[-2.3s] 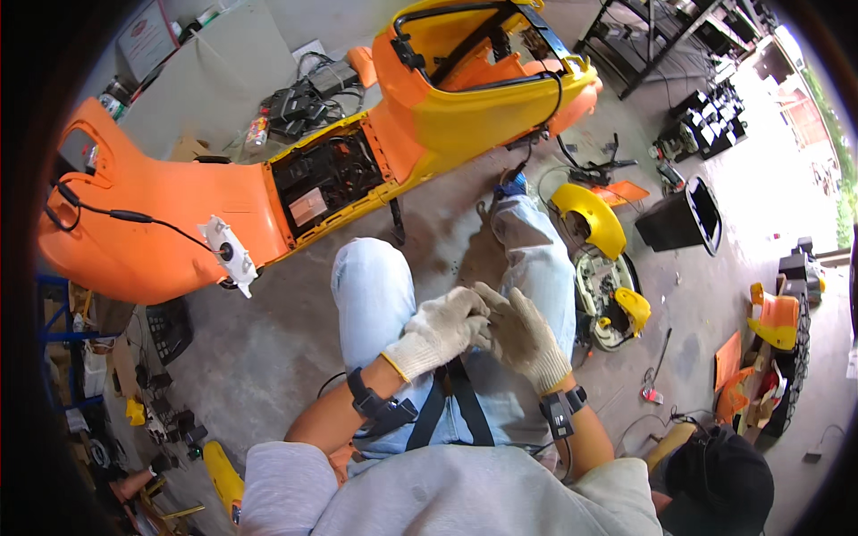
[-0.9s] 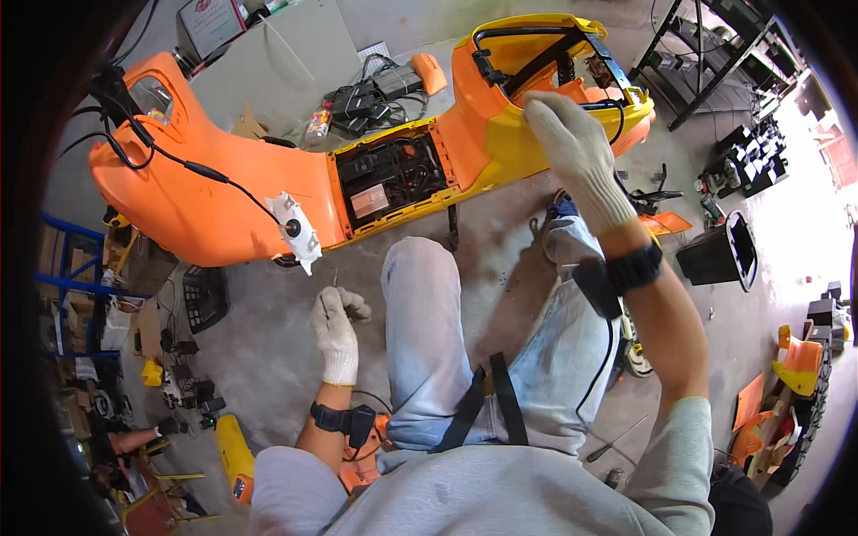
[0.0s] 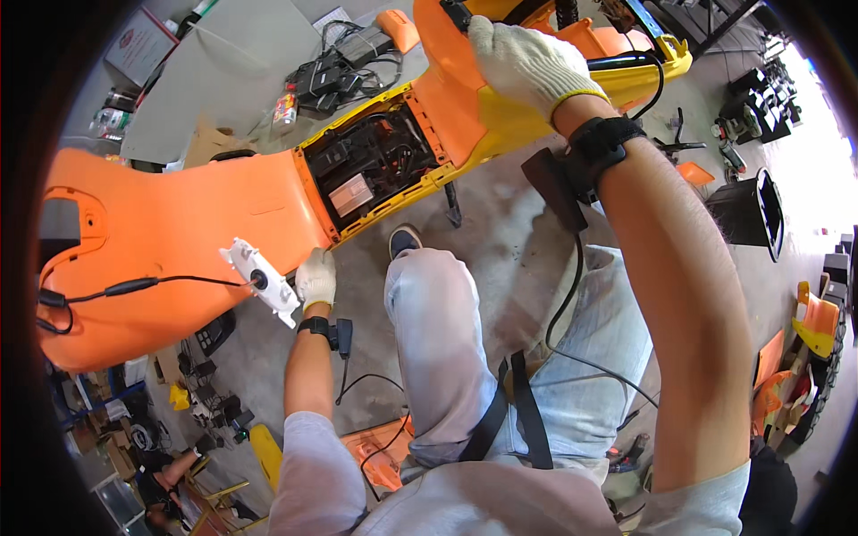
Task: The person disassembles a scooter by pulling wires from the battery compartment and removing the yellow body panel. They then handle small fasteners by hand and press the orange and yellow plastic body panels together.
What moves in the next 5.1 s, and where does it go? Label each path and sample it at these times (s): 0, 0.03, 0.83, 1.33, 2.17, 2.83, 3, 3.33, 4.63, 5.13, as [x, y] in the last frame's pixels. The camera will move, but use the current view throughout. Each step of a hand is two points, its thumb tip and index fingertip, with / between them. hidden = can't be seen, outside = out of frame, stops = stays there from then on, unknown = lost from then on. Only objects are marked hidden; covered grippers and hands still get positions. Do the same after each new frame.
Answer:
left hand: [327, 249]/[324, 254] [329, 249]/[325, 253] [323, 252]/[320, 254] [326, 250]/[321, 248] [323, 228]/[316, 235] [328, 229]/[324, 239] [326, 224]/[324, 233] [323, 225]/[318, 231] [330, 241]/[322, 238] [314, 245]/[311, 234]
right hand: [494, 54]/[487, 37] [496, 54]/[491, 39] [477, 36]/[484, 42] [474, 54]/[472, 54] [453, 55]/[455, 57] [458, 54]/[464, 58] [468, 50]/[473, 56] [459, 36]/[475, 62] [516, 28]/[532, 55] [507, 30]/[509, 49]

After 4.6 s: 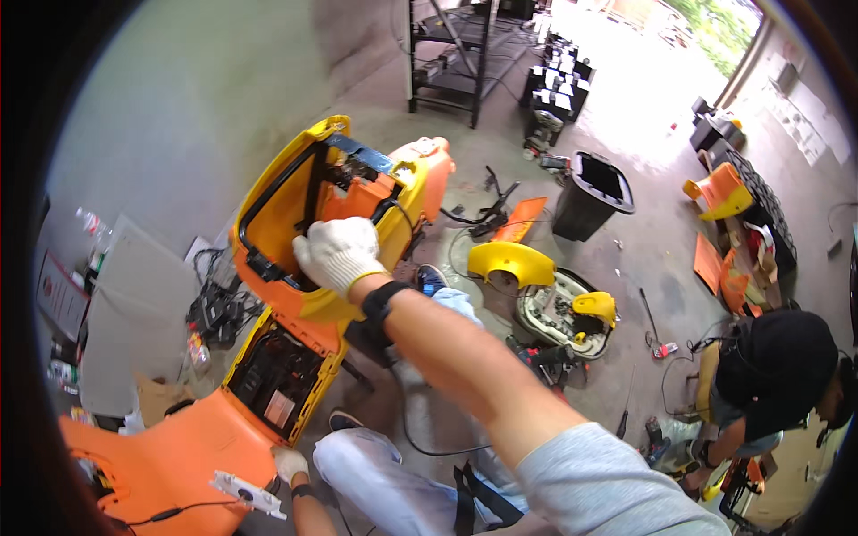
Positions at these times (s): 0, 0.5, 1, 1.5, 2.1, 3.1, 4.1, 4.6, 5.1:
left hand: [295, 441]/[288, 441] [285, 449]/[278, 441] [277, 440]/[275, 441] [281, 438]/[281, 438] [292, 444]/[288, 445] [296, 449]/[293, 451] [291, 445]/[291, 450] stops
right hand: [316, 238]/[340, 247] [313, 242]/[324, 251] [308, 250]/[312, 253] [314, 249]/[315, 251] [319, 231]/[342, 232] [321, 224]/[340, 229] [319, 221]/[341, 225] unknown

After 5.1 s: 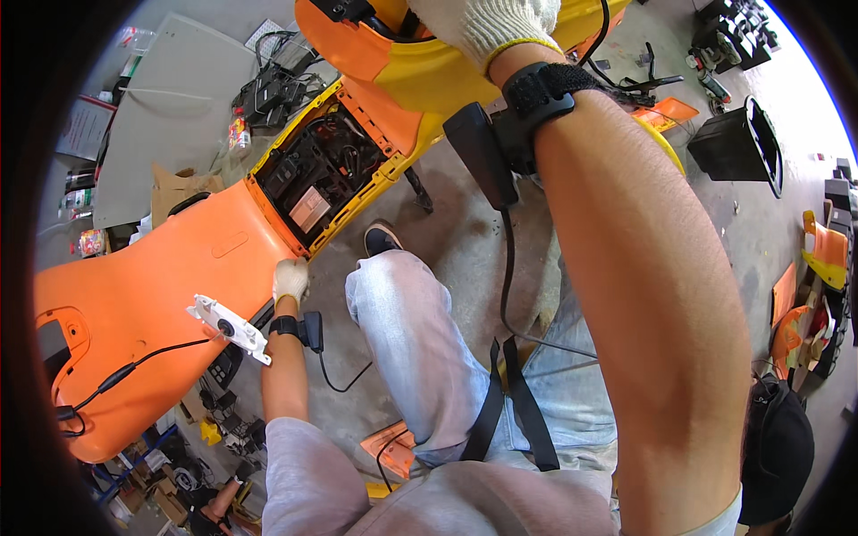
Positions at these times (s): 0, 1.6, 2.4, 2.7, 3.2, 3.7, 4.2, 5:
left hand: [305, 255]/[305, 267] [313, 254]/[313, 259] [297, 247]/[295, 251] [300, 246]/[299, 252] [302, 245]/[297, 248] [306, 248]/[303, 249] [325, 260]/[321, 256] [305, 256]/[302, 260]
right hand: outside outside outside/[429, 14] outside/[427, 11] outside/[425, 12] outside/[424, 8] outside outside/[438, 18]

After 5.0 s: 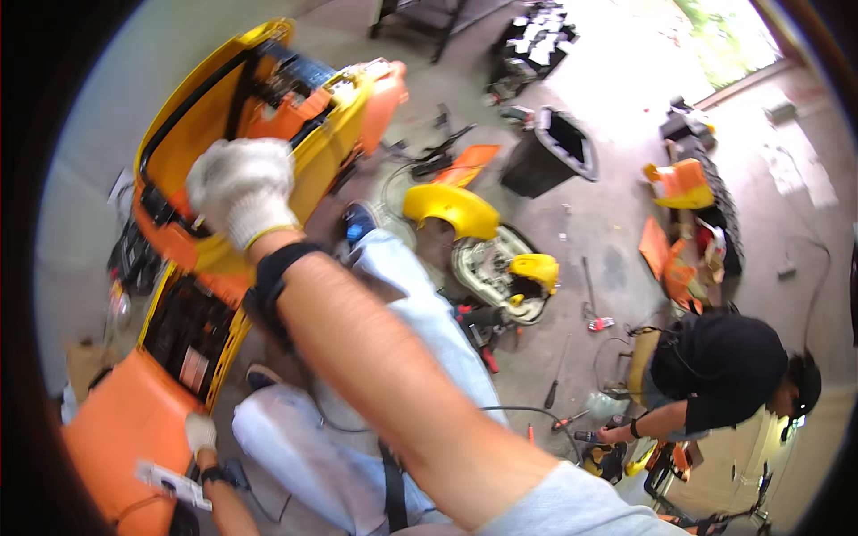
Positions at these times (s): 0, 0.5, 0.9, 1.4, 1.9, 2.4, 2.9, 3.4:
right hand: [206, 176]/[223, 189] [200, 171]/[216, 188] [192, 172]/[209, 189] [203, 168]/[222, 180] [224, 156]/[246, 163] [211, 148]/[240, 153] [218, 157]/[241, 163] [195, 170]/[214, 186]

